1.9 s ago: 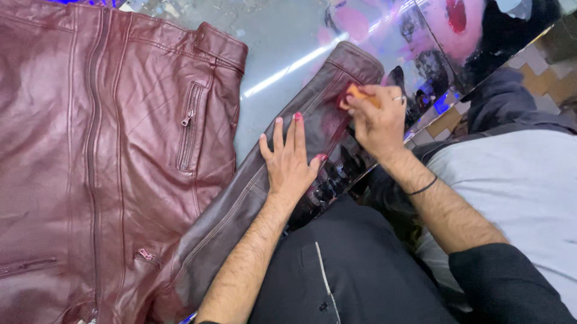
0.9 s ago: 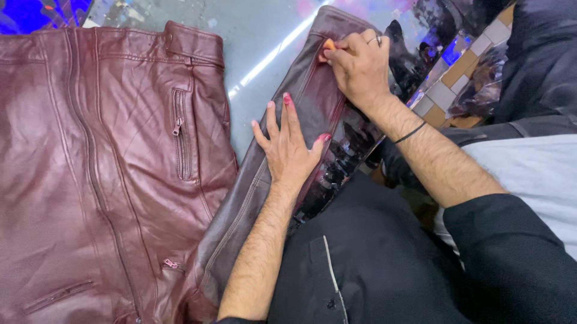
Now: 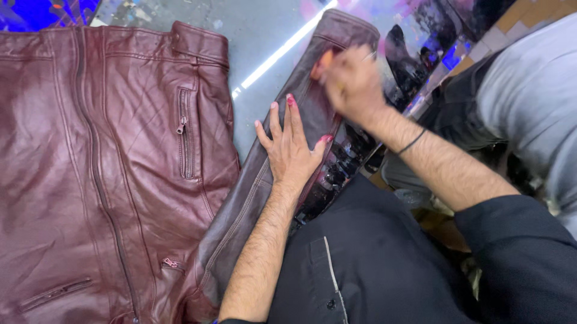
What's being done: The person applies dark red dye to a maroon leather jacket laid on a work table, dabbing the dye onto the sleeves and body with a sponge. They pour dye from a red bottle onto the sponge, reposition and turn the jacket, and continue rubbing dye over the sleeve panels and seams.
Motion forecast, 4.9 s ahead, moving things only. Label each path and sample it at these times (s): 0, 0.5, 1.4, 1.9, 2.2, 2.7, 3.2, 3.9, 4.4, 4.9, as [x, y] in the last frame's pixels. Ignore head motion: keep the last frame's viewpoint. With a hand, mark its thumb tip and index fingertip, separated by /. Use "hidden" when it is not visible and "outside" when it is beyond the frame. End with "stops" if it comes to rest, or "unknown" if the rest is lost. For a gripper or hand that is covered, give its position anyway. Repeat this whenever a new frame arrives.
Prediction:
orange sponge stained with red dye: [324, 64] [359, 38] [320, 83] [311, 89] [314, 95] [319, 69] [340, 58] [325, 65] [343, 32] outside
left hand: [328, 141]/[290, 99] [318, 112]/[300, 71] [315, 123]/[282, 79] [316, 125]/[278, 80] [316, 123]/[281, 78] [320, 130]/[288, 96] [313, 131]/[282, 99] [326, 128]/[285, 100] [326, 126]/[284, 98] [326, 130]/[286, 103]
right hand: [328, 75]/[324, 70] [357, 54]/[362, 34] [324, 92]/[318, 84] [319, 90]/[311, 83] [325, 95]/[314, 87] [324, 84]/[316, 81] [349, 68]/[339, 63] [343, 57]/[330, 60] [357, 47]/[342, 48] outside

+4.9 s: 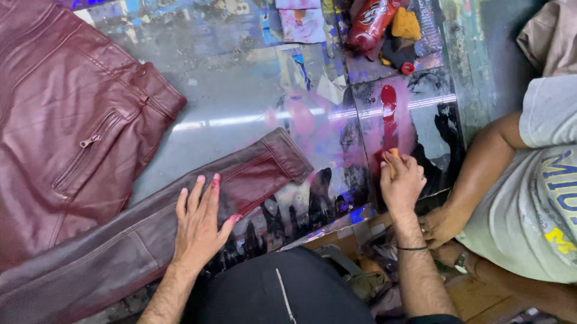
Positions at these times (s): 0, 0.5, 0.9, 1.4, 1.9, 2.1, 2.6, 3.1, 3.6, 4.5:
orange sponge stained with red dye: [390, 157] [393, 146] [400, 142] [388, 130] [390, 160] [325, 209] [227, 218] [289, 213] [289, 204] [272, 186]
left hand: [237, 217]/[214, 178] [238, 216]/[215, 177] [238, 215]/[216, 175] [239, 213]/[219, 174] [224, 221]/[210, 180] [210, 237]/[197, 193] [213, 242]/[196, 193] [214, 241]/[210, 201] [219, 243]/[211, 203] [227, 239]/[211, 192]
right hand: [388, 161]/[393, 151] [391, 147]/[392, 136] [395, 146]/[396, 135] [402, 141]/[395, 132] [390, 163]/[395, 149] [342, 214]/[335, 199] [240, 227]/[235, 217] [292, 218]/[301, 203] [297, 210]/[303, 190] [266, 206]/[257, 198]

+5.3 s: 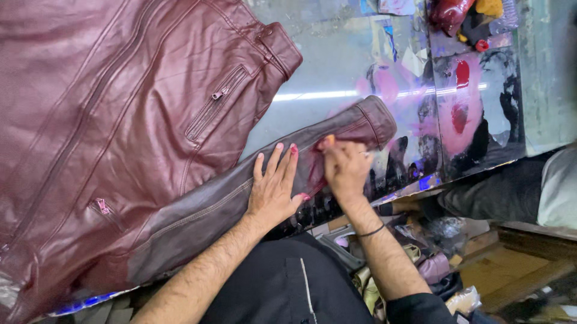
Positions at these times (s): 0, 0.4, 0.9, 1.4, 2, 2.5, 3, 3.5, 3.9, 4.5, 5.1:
orange sponge stained with red dye: [328, 143] [334, 138] [366, 134] [322, 162] [347, 148] [381, 142] [299, 170] [296, 163] [333, 148] [335, 150] [323, 161]
left hand: [304, 199]/[293, 148] [304, 199]/[292, 147] [304, 199]/[294, 150] [297, 202]/[287, 154] [297, 202]/[287, 154] [296, 200]/[288, 155] [289, 207]/[277, 157] [289, 207]/[278, 158] [292, 207]/[279, 157] [286, 207]/[277, 158] [287, 208]/[276, 157]
right hand: [324, 155]/[322, 150] [326, 150]/[324, 142] [356, 147]/[352, 138] [344, 166]/[332, 159] [360, 154]/[353, 149] [370, 156]/[369, 145] [302, 177]/[300, 170] [303, 167]/[303, 161] [317, 165]/[317, 155] [326, 171]/[315, 163] [322, 181]/[312, 177]

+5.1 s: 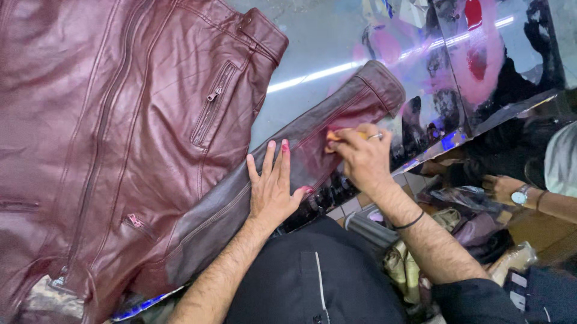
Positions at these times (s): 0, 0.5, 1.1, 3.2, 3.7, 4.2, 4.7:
orange sponge stained with red dye: [333, 139] [339, 140] [364, 106] [473, 61] [409, 125] [352, 148] [374, 145]
right hand: [335, 159]/[325, 156] [339, 163]/[328, 159] [370, 126]/[363, 118] [469, 75]/[464, 64] [427, 129]/[422, 112] [362, 152]/[375, 130] [392, 148]/[405, 122]

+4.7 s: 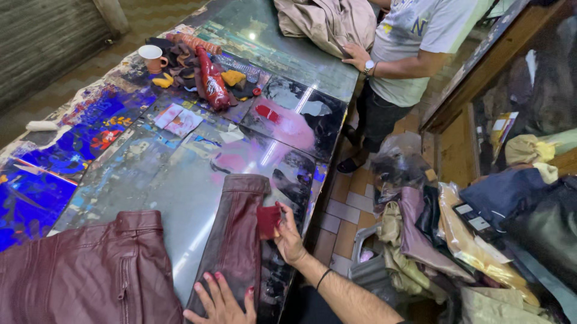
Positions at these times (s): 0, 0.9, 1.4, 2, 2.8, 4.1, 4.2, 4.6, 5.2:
orange sponge stained with red dye: [269, 221] [277, 214] [278, 219] [245, 277] [246, 282] [242, 243] [229, 274] [231, 246] [239, 245]
left hand: [250, 285]/[214, 270] [239, 294]/[212, 276] [242, 295]/[206, 275] [262, 303]/[215, 282] [263, 302]/[215, 280] [253, 307]/[209, 282] [252, 308]/[209, 283] [253, 307]/[209, 282] [244, 319]/[206, 291]
right hand: [278, 214]/[275, 193] [290, 201]/[278, 191] [291, 209]/[278, 201] [260, 277]/[247, 278] [261, 266]/[251, 270] [244, 260]/[237, 255] [241, 271]/[229, 264] [234, 262]/[229, 260] [243, 262]/[234, 256]

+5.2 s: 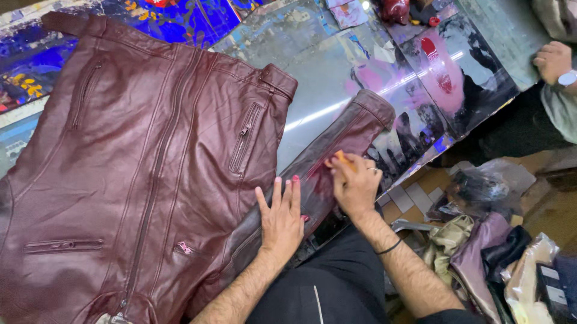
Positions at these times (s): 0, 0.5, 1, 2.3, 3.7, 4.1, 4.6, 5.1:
orange sponge stained with red dye: [338, 160] [327, 156] [320, 176] [308, 186] [313, 185] [290, 191] [292, 197] [292, 202]
left hand: [304, 218]/[293, 178] [303, 221]/[285, 180] [298, 223]/[288, 190] [297, 227]/[280, 191] [300, 230]/[278, 190] stops
right hand: [333, 176]/[329, 166] [326, 170]/[318, 164] [325, 184]/[320, 173] [307, 198]/[301, 186] [315, 199]/[306, 191] [302, 201]/[290, 196] [303, 204]/[290, 199] [301, 209]/[288, 206]

